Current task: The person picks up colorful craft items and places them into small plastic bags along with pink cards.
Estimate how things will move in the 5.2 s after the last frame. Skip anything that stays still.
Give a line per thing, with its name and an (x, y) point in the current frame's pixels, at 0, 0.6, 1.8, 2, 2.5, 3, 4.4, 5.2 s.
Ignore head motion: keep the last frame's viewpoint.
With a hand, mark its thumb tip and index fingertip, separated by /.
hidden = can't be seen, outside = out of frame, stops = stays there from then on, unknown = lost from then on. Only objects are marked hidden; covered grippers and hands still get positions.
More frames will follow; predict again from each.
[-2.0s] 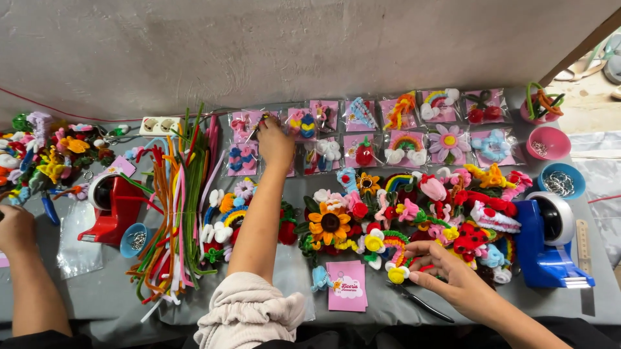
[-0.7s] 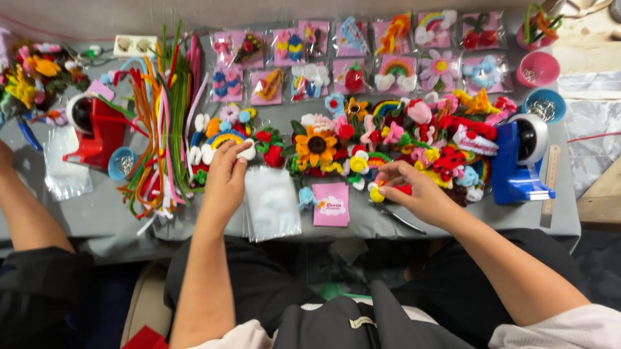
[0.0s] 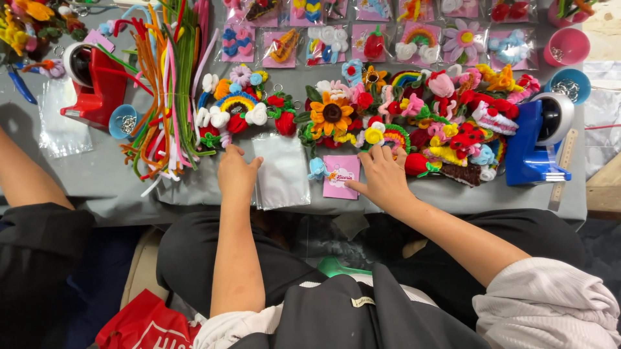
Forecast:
pink logo card: (341, 176) (341, 176) (368, 143) (397, 94) (423, 91) (408, 115) (374, 165) (373, 168)
small clear plastic bag: (281, 172) (281, 172) (278, 139) (330, 127) (368, 150) (368, 148) (374, 162) (373, 164)
left hand: (261, 160)/(242, 155) (257, 163)/(243, 161) (258, 141)/(256, 136) (302, 120)/(312, 118) (358, 151)/(357, 148) (353, 150)/(355, 149) (360, 167)/(360, 165) (361, 175)/(362, 167)
right hand: (349, 183)/(361, 158) (350, 181)/(361, 158) (387, 133)/(385, 126) (425, 89)/(429, 87) (457, 99)/(462, 87) (441, 114)/(444, 103) (401, 159)/(390, 142) (399, 159)/(391, 148)

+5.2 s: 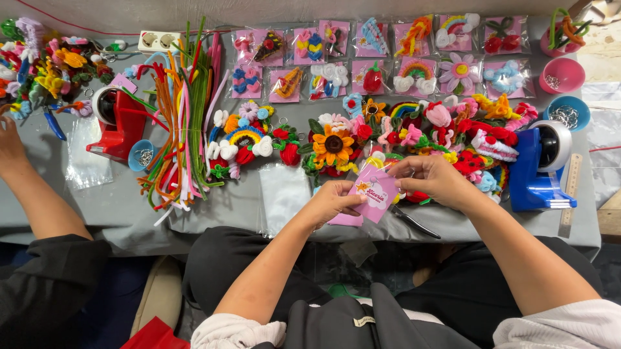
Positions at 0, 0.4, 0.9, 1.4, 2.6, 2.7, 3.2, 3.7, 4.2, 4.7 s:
pink logo card: (374, 193) (370, 200) (369, 201) (367, 206) (361, 200) (359, 196) (339, 171) (330, 168) (325, 165) (313, 160)
small clear plastic bag: (375, 189) (373, 193) (372, 194) (370, 198) (365, 191) (363, 187) (340, 164) (331, 161) (326, 158) (313, 152)
left hand: (363, 200)/(364, 193) (363, 200)/(364, 194) (365, 197)/(367, 191) (364, 195)/(367, 192) (358, 188)/(361, 186) (355, 185)/(357, 183) (330, 161)/(336, 157) (320, 157)/(322, 152) (316, 154)/(318, 149) (303, 150)/(305, 143)
right hand: (398, 185)/(390, 174) (398, 192)/(389, 183) (397, 190)/(386, 178) (396, 193)/(385, 176) (393, 181)/(388, 160) (393, 181)/(388, 158) (484, 123)/(484, 114) (462, 164)/(457, 152) (452, 168)/(448, 161) (475, 142)/(468, 137)

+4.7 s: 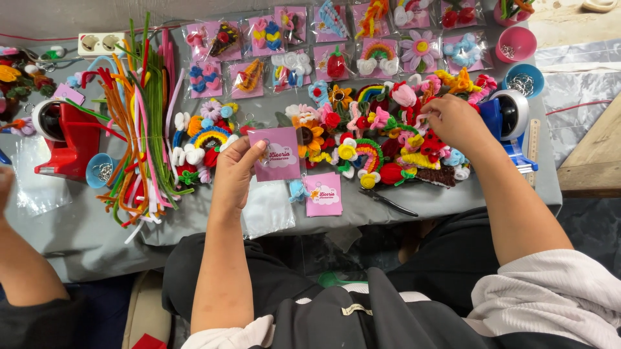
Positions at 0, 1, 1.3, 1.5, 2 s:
pink and white pipe-cleaner cake craft: (450, 120) (450, 120) (450, 120) (437, 122) (468, 111)
right hand: (431, 118)/(424, 114) (415, 129)/(431, 122) (416, 123)/(431, 113) (416, 126)/(435, 110) (447, 106)/(450, 99)

